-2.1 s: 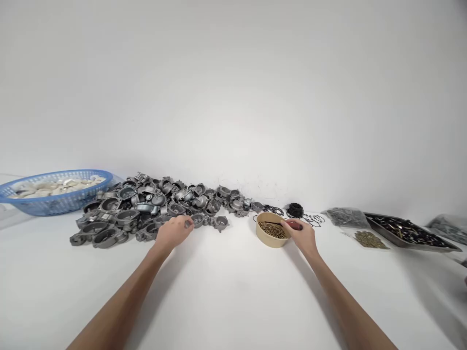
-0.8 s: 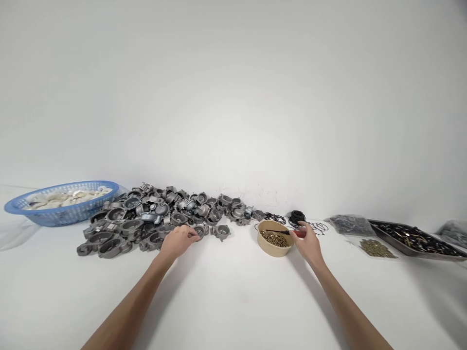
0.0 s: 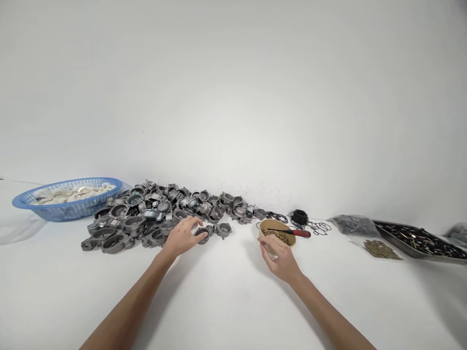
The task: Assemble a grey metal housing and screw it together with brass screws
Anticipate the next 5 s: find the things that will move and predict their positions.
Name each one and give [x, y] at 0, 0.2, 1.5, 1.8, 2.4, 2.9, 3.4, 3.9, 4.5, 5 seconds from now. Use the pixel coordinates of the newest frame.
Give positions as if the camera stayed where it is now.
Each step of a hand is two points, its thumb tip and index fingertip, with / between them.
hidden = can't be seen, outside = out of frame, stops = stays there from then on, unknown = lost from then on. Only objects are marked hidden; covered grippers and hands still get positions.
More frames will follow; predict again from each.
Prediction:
grey metal housing cover: [202, 234] [204, 234] [244, 252] [245, 254] [242, 263] [241, 264] [240, 265] [241, 264] [243, 253] [241, 257]
left hand: [205, 232]/[202, 227] [208, 243]/[209, 223] [239, 258]/[241, 232] [242, 270]/[245, 238] [237, 280]/[237, 249] [236, 281]/[236, 252] [235, 282]/[237, 251] [238, 279]/[239, 245] [238, 246]/[234, 246] [239, 267]/[236, 240]
right hand: [265, 247]/[258, 242] [262, 248]/[256, 246] [244, 275]/[248, 235] [247, 271]/[246, 237] [244, 279]/[238, 248] [244, 282]/[237, 247] [250, 283]/[245, 261] [250, 281]/[246, 266] [252, 249]/[253, 249] [251, 262]/[253, 246]

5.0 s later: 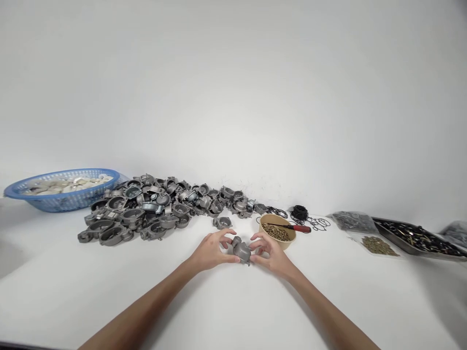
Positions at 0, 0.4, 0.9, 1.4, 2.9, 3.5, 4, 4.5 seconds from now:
left hand: [238, 261]/[235, 234] [238, 263]/[237, 235] [235, 265]/[237, 238] [235, 264]/[237, 239] [237, 268]/[234, 244] [237, 256]/[232, 250] [238, 258]/[232, 249] [235, 251]/[233, 245]
right hand: [251, 256]/[253, 240] [249, 255]/[252, 243] [251, 251]/[248, 250] [251, 249]/[248, 249] [251, 247]/[246, 246] [250, 249]/[243, 246] [251, 249]/[244, 247] [251, 250]/[247, 252]

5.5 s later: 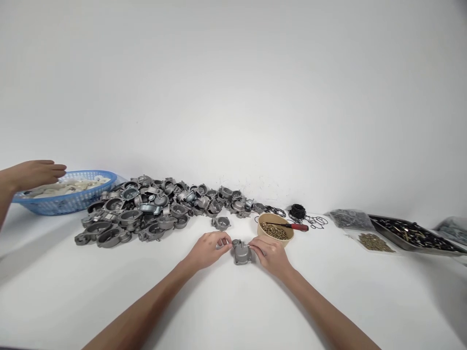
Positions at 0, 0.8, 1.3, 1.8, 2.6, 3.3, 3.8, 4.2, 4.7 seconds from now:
grey metal housing cover: [241, 253] [247, 241] [248, 241] [247, 244] stops
left hand: [231, 244]/[231, 244] [230, 246]/[231, 248] [231, 249]/[231, 251] [233, 247]/[217, 254] [231, 245]/[222, 259] [234, 251]/[222, 261] [234, 251]/[223, 261] [235, 242]/[233, 257] [237, 243]/[236, 257]
right hand: [253, 245]/[247, 246] [261, 237]/[257, 239] [262, 238]/[260, 241] [261, 243]/[256, 244] [262, 236]/[262, 246] [256, 241]/[259, 247] [255, 243]/[259, 248] [251, 251]/[256, 255] [249, 256]/[255, 259]

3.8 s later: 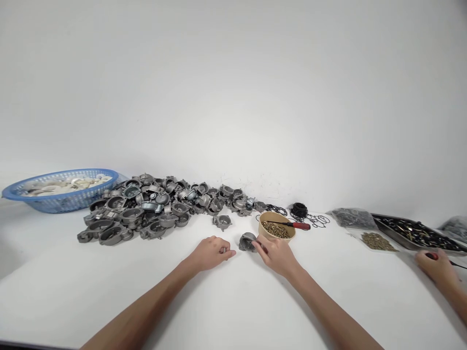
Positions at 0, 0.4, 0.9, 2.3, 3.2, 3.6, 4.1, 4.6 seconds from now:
grey metal housing cover: [247, 242] [248, 244] [248, 245] [244, 247] [240, 245] [241, 243] [239, 231] [248, 239]
left hand: [235, 249]/[224, 260] [236, 240]/[234, 256] [238, 242]/[237, 255] [238, 243]/[234, 256] [245, 249]/[230, 262] [240, 250]/[238, 257] [232, 229]/[230, 246] [240, 239]/[241, 253]
right hand: [256, 242]/[260, 247] [252, 250]/[257, 254] [250, 255]/[256, 258] [246, 262]/[251, 265] [247, 262]/[242, 262] [246, 262]/[243, 265] [238, 267]/[238, 269] [243, 266]/[255, 274]

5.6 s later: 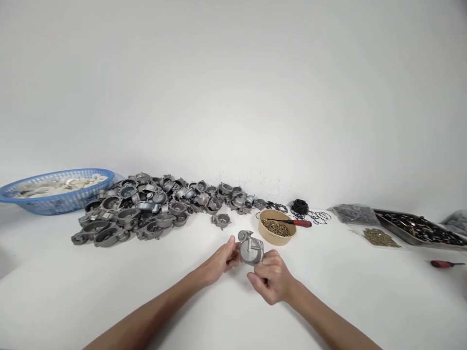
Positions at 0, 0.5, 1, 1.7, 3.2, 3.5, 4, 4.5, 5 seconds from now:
grey metal housing cover: [250, 250] [254, 247] [248, 236] [243, 232] [243, 233] [243, 233] [240, 238] [246, 249] [249, 249]
left hand: [235, 236]/[241, 260] [245, 247]/[242, 261] [238, 237]/[235, 251] [233, 232]/[232, 246] [235, 232]/[231, 246] [235, 232]/[232, 246] [233, 229]/[227, 244] [240, 236]/[232, 252] [241, 238]/[234, 255]
right hand: [253, 272]/[271, 287] [254, 265]/[260, 281] [250, 256]/[246, 269] [260, 237]/[250, 248] [256, 241]/[241, 248] [256, 241]/[240, 250] [265, 237]/[251, 263] [266, 240]/[261, 275] [267, 232]/[266, 273]

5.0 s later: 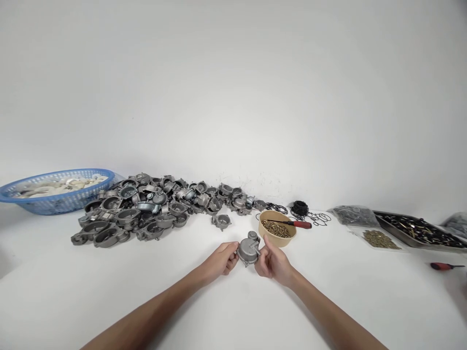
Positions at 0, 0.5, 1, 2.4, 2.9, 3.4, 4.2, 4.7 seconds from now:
grey metal housing cover: [249, 250] [250, 251] [248, 254] [240, 252] [253, 243] [253, 242] [259, 231] [262, 227]
grey metal housing with white insert: hidden hidden hidden [70, 264] [70, 264] [78, 260] [242, 246] [240, 249]
left hand: [241, 239]/[234, 256] [216, 217]/[240, 224] [240, 259]/[243, 225] [242, 267]/[241, 229] [211, 231]/[215, 218] [104, 253]/[80, 244] [246, 261]/[245, 236] [236, 263]/[236, 229]
right hand: [267, 233]/[267, 274] [269, 231]/[271, 269] [266, 234]/[268, 272] [250, 246]/[256, 259] [261, 234]/[265, 247] [261, 233]/[267, 248] [270, 225]/[271, 237] [273, 223]/[272, 233]

